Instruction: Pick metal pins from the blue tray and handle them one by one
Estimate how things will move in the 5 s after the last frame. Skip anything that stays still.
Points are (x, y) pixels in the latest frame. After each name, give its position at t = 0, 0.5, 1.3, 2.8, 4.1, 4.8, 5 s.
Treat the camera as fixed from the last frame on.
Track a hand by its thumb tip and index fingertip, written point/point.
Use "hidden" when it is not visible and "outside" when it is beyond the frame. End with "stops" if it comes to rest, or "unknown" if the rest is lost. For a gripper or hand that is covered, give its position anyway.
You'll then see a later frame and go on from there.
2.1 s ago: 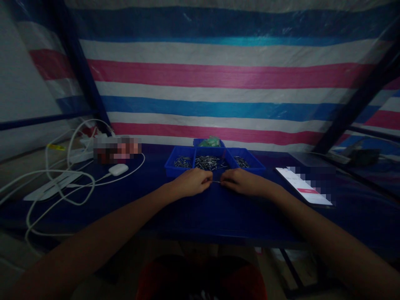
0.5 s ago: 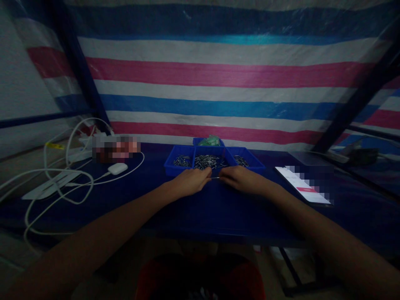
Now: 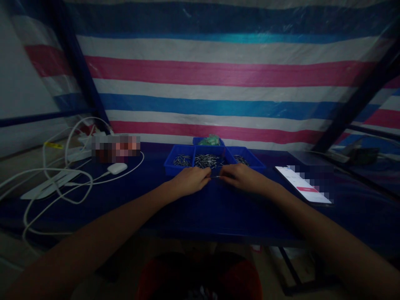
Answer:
left hand: (210, 180)/(207, 179) (211, 181)/(210, 181) (208, 181)/(207, 182) (213, 172)/(212, 174) (210, 184)/(209, 184) stops

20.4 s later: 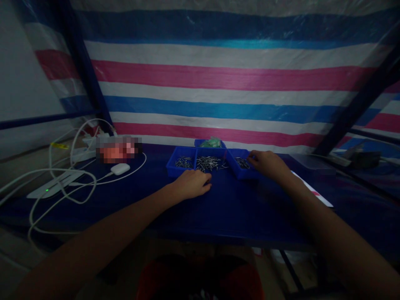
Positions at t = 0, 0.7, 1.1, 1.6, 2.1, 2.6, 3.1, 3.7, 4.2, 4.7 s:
right hand: (248, 159)/(249, 159) (221, 181)/(218, 170) (220, 178)/(220, 168) (220, 178)/(220, 171) (220, 178)/(219, 173) (215, 179)/(212, 173) (216, 179)/(214, 171) (218, 183)/(214, 182) (218, 180)/(212, 181) (222, 182)/(218, 184)

